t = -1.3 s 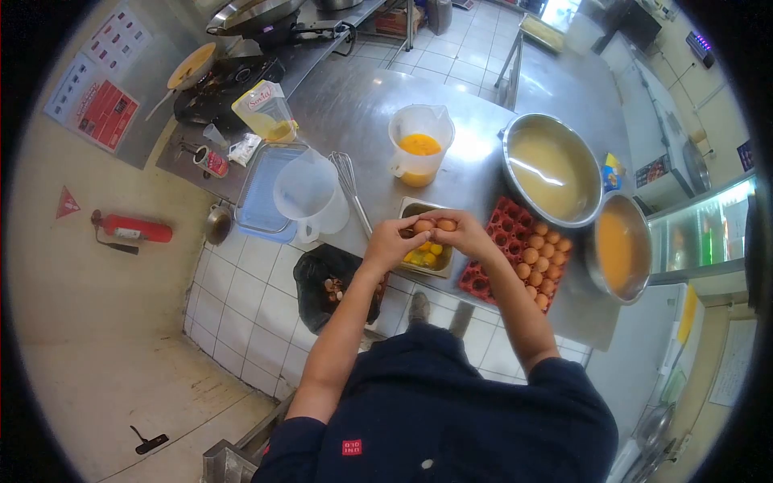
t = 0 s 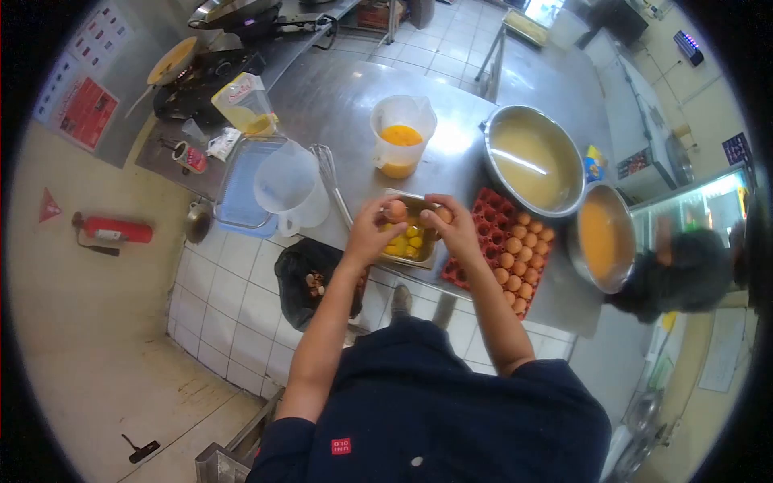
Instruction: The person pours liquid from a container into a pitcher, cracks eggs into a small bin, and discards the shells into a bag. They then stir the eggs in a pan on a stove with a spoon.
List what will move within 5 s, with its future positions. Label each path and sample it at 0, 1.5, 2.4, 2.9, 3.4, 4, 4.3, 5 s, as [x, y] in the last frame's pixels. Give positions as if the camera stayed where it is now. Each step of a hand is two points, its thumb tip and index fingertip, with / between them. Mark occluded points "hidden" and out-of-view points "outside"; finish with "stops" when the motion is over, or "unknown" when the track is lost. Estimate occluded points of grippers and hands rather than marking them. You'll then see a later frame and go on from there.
brown egg: [395, 211] [399, 232] [403, 220] stops
brown egg: [443, 215] [420, 258] [424, 216] [433, 217] stops
left hand: [403, 229]/[396, 197] [400, 236]/[399, 219] [393, 211]/[401, 207] [400, 203]/[403, 204] [414, 225]/[410, 206] [413, 224]/[408, 206] stops
right hand: [427, 215]/[431, 204] [423, 230]/[412, 236] [433, 204]/[431, 202] [418, 219]/[415, 206] [416, 221]/[409, 206] stops

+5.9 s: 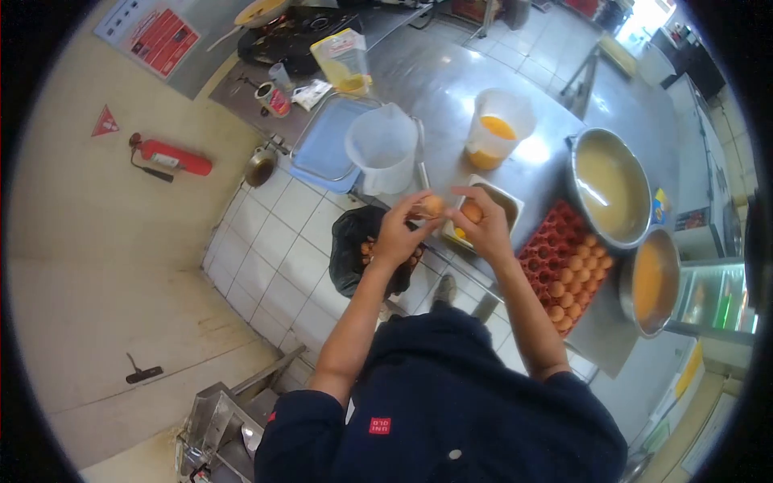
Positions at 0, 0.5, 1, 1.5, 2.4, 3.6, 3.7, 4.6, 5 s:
brown egg: [472, 211] hidden hidden hidden [589, 333] [519, 209] [526, 210] [522, 213] [520, 217]
brown egg: [557, 290] [557, 290] [557, 290] [557, 290] [566, 284] [485, 209] [486, 208] [496, 207] [496, 210]
left hand: [439, 226]/[431, 194] [357, 264]/[331, 240] [348, 251]/[353, 246] [312, 257]/[304, 237] [565, 292]/[575, 278] [484, 199]/[492, 200] [484, 196]/[489, 201] [495, 215]/[494, 197] [493, 223]/[496, 199]
right hand: [451, 214]/[458, 202] [363, 244]/[365, 241] [351, 251]/[356, 239] [463, 251]/[464, 242] [603, 331]/[595, 321] [513, 203]/[516, 201] [516, 202]/[519, 200] [509, 215]/[505, 204] [503, 217]/[508, 208]

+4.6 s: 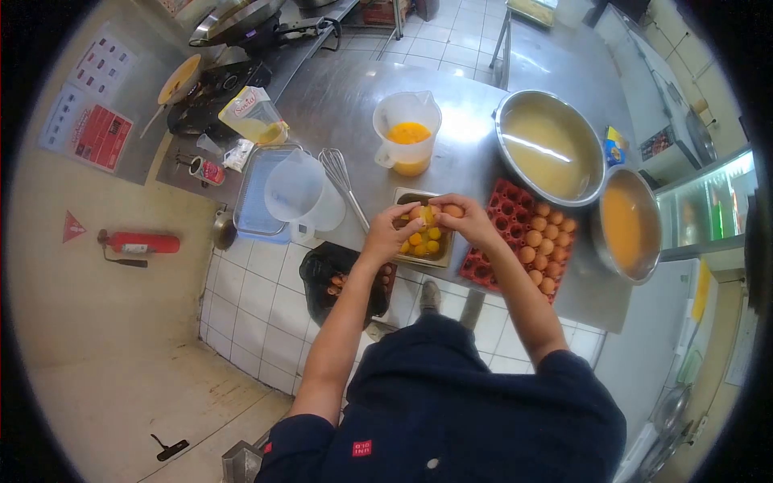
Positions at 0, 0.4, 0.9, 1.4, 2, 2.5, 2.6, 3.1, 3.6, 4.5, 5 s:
brown egg: [452, 211] [449, 216] [496, 217] hidden hidden hidden hidden hidden hidden hidden hidden
brown egg: [424, 214] [424, 217] [350, 265] [327, 287] hidden hidden hidden hidden hidden hidden hidden
metal stirring utensil: hidden hidden hidden hidden hidden [121, 129] [121, 129] [156, 92] [155, 64] [149, 90] [155, 86]
left hand: [422, 223]/[419, 205] [423, 232]/[419, 207] [364, 272]/[348, 252] [339, 298]/[317, 287] [247, 364]/[247, 363] [237, 355]/[237, 356] [224, 349]/[226, 349] [140, 188]/[144, 185] [150, 119]/[159, 121] [149, 127]/[158, 123] [148, 130]/[158, 124]
right hand: [438, 218]/[432, 208] [431, 223]/[434, 212] [489, 222]/[496, 203] [494, 227]/[498, 206] [188, 266]/[186, 257] [115, 163]/[115, 149] [134, 135]/[134, 120] [177, 89]/[171, 83] [174, 54]/[176, 50] [168, 82]/[171, 84] [170, 82]/[173, 86]

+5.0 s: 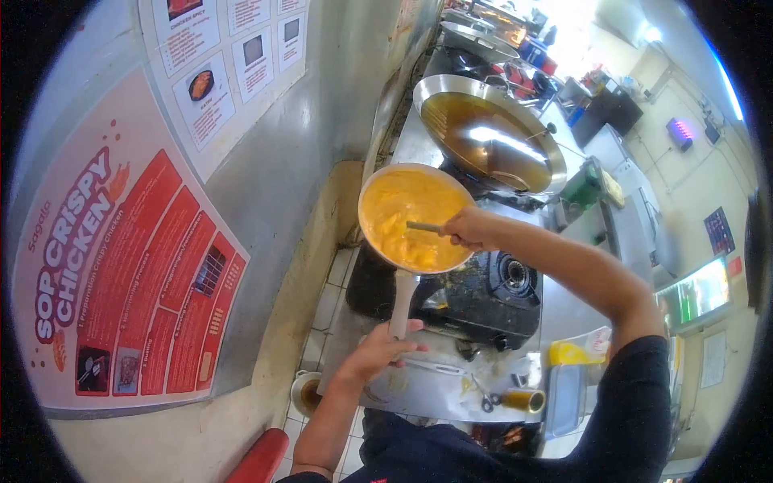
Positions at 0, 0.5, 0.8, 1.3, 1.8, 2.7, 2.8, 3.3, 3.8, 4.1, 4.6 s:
metal stirring utensil: [425, 227] [436, 192] [438, 184] [466, 207] [452, 253] [449, 182] [454, 189] [461, 239] [423, 245] [414, 220] [455, 193]
right hand: [442, 229]/[444, 240] [478, 197]/[458, 185] [482, 188]/[460, 174] [504, 207]/[502, 205] [475, 249]/[488, 250] [490, 179]/[492, 175] [496, 188]/[499, 184] [493, 223]/[503, 224] [453, 246]/[448, 255] [437, 227]/[427, 236] [491, 212]/[482, 198]

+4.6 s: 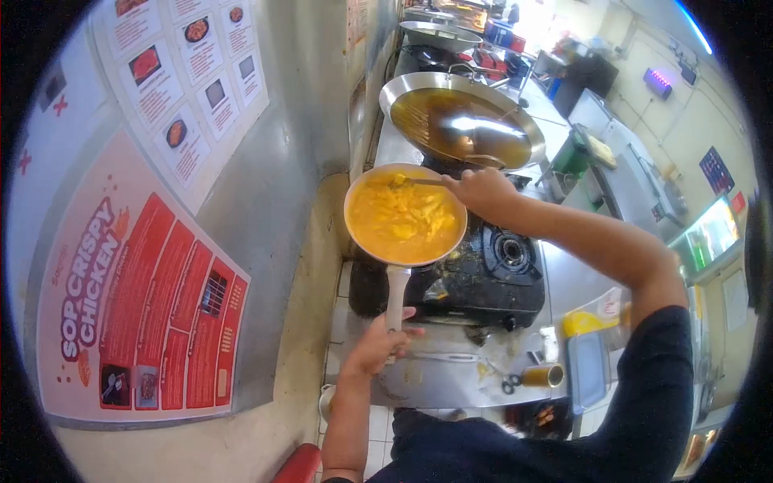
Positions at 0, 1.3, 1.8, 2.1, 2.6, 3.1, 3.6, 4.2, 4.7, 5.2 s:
metal stirring utensil: [422, 182] [399, 180] [448, 191] [457, 217] [422, 201] [412, 168] [445, 205] [420, 241] [398, 184] [436, 183]
right hand: [465, 194]/[454, 182] [452, 159]/[427, 157] [487, 196]/[481, 193] [484, 223]/[481, 223] [467, 194]/[455, 187] [448, 165]/[437, 157] [458, 195]/[463, 185] [445, 230]/[452, 236] [438, 180]/[433, 177] [466, 170]/[465, 167]

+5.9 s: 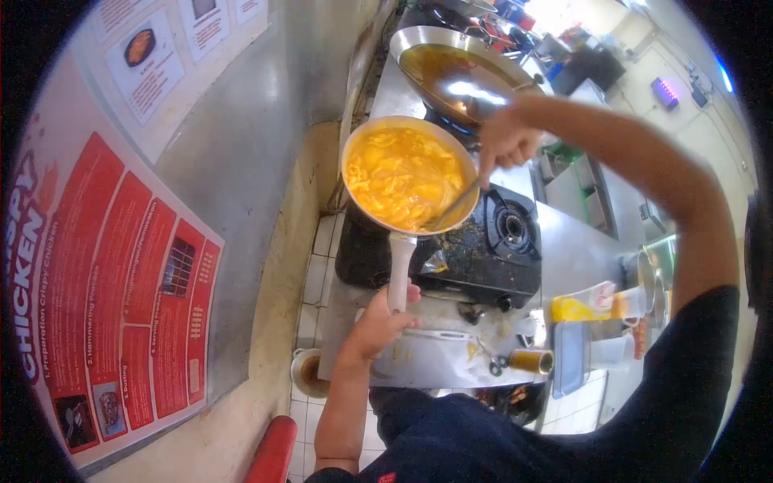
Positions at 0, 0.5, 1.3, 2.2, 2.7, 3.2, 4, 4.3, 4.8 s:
metal stirring utensil: [455, 203] [426, 182] [464, 165] [434, 127] [448, 135] [472, 199] [441, 154] [451, 128] [446, 176]
right hand: [484, 178]/[485, 187] [452, 185]/[451, 189] [494, 179]/[486, 175] [508, 132]/[472, 118] [492, 146]/[486, 138] [506, 184]/[515, 185] [489, 164]/[469, 151] [515, 145]/[490, 125] [475, 188]/[467, 186]

